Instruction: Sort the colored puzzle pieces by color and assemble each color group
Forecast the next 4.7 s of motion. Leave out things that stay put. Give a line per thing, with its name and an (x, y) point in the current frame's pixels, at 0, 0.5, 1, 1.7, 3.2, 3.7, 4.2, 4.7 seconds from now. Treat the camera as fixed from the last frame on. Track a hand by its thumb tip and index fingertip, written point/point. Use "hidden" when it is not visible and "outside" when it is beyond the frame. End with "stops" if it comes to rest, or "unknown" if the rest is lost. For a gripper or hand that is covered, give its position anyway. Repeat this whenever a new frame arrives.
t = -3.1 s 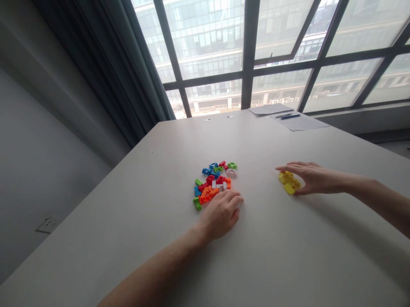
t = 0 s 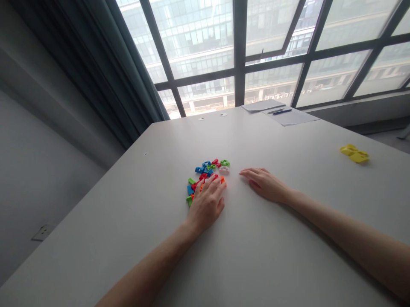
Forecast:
orange puzzle piece: (223, 181) (223, 181) (223, 181) (236, 189) (247, 171) stops
orange puzzle piece: hidden hidden hidden hidden hidden (204, 190) (208, 188) (227, 194)
left hand: (221, 197)/(227, 185) (218, 195)/(224, 182) (217, 194)/(219, 179) (222, 198)/(235, 187) (211, 186)/(215, 185) (208, 190)/(202, 190) (207, 190)/(203, 190) (226, 196)/(223, 199)
right hand: (250, 181)/(239, 177) (245, 188)/(234, 181) (239, 197)/(226, 191) (237, 194)/(235, 187) (252, 171)/(249, 168) (254, 171)/(249, 165) (255, 171)/(249, 165) (247, 181)/(239, 178)

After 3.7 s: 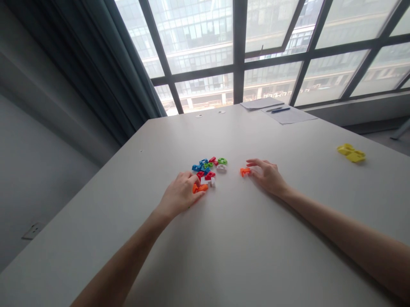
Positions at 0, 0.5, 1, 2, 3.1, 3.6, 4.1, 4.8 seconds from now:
orange puzzle piece: (201, 188) (204, 187) (223, 193) (234, 190) (241, 174) stops
orange puzzle piece: (193, 199) (193, 199) (193, 199) (193, 199) (193, 199) (193, 199) (195, 201) (223, 197)
left hand: (205, 189)/(198, 189) (203, 189)/(200, 188) (223, 195)/(219, 198) (224, 201)/(226, 195) (207, 184)/(210, 183) (196, 195)/(192, 194) (193, 202)/(194, 199) (223, 199)/(222, 194)
right hand: (251, 170)/(246, 163) (252, 169)/(247, 164) (244, 180)/(236, 176) (239, 190)/(240, 188) (246, 174)/(247, 174) (246, 175)/(246, 174) (245, 175)/(245, 173) (242, 182)/(238, 184)

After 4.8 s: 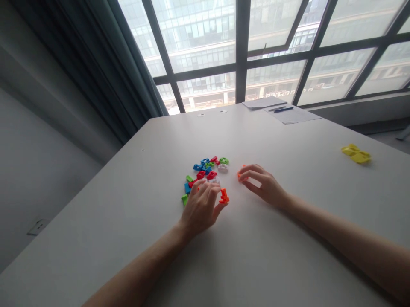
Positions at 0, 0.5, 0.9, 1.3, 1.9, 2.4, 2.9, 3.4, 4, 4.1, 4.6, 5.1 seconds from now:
orange puzzle piece: (224, 197) (226, 198) (229, 198) (229, 200) (227, 197) (227, 196) (227, 196) (227, 196) (256, 157) (254, 159) (255, 163) (255, 163)
left hand: (224, 199)/(224, 194) (227, 201)/(227, 193) (228, 204)/(233, 190) (230, 206)/(234, 193) (230, 204)/(228, 195) (227, 200)/(223, 197) (226, 199)/(225, 193) (228, 203)/(222, 198) (218, 196)/(221, 191) (214, 193)/(220, 188) (197, 181)/(204, 176) (196, 188)/(193, 184)
right hand: (243, 182)/(239, 184) (234, 203)/(228, 201) (234, 202)/(232, 204) (234, 201)/(237, 203) (234, 199)/(233, 194) (234, 198)/(234, 197) (235, 198)/(233, 198) (235, 198)/(234, 197) (260, 158)/(263, 160) (259, 160)/(262, 162) (259, 160)/(261, 163) (263, 159)/(261, 163)

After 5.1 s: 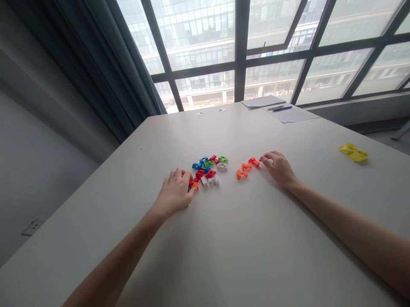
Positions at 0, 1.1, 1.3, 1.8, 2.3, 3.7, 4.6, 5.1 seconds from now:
orange puzzle piece: (195, 186) (222, 192) (222, 191) (227, 197) (229, 195) (230, 199) (266, 159) (266, 161)
left hand: (195, 187)/(192, 183) (220, 193)/(224, 191) (219, 192)/(219, 187) (226, 198)/(222, 193) (226, 199)/(225, 195) (230, 204)/(229, 202) (227, 203)/(226, 198) (229, 205)/(231, 200)
right hand: (262, 158)/(261, 162) (251, 173)/(248, 172) (240, 194)/(235, 187) (235, 200)/(232, 196) (237, 195)/(232, 191) (237, 203)/(236, 198) (267, 157)/(268, 159) (264, 159)/(263, 156)

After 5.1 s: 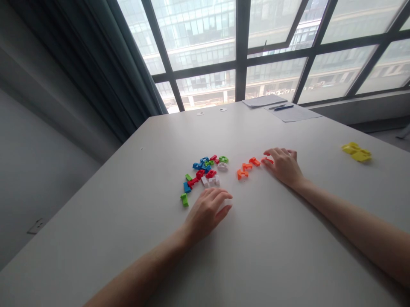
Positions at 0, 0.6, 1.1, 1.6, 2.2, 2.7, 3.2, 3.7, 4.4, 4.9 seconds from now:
orange puzzle piece: (247, 166) (247, 166) (249, 168) (247, 173) (248, 178) stops
orange puzzle piece: (254, 161) (254, 161) (254, 161) (254, 161) (254, 161) (254, 161) (254, 161) (254, 161) (253, 166) (249, 168)
left hand: (229, 205)/(232, 200) (240, 184)/(241, 167) (242, 183)/(242, 169) (244, 184)/(243, 171) (244, 186)/(241, 173) (245, 187)/(241, 175) (244, 186)/(243, 174) (245, 187)/(243, 172) (245, 186)/(241, 174) (245, 185)/(239, 174)
right hand: (265, 159)/(264, 156) (255, 167)/(250, 164) (253, 170)/(253, 169) (252, 174)/(250, 173) (253, 179)/(252, 178) (253, 181)/(253, 180) (253, 180)/(249, 177) (254, 176)/(248, 171) (258, 167)/(252, 165) (253, 170)/(252, 168)

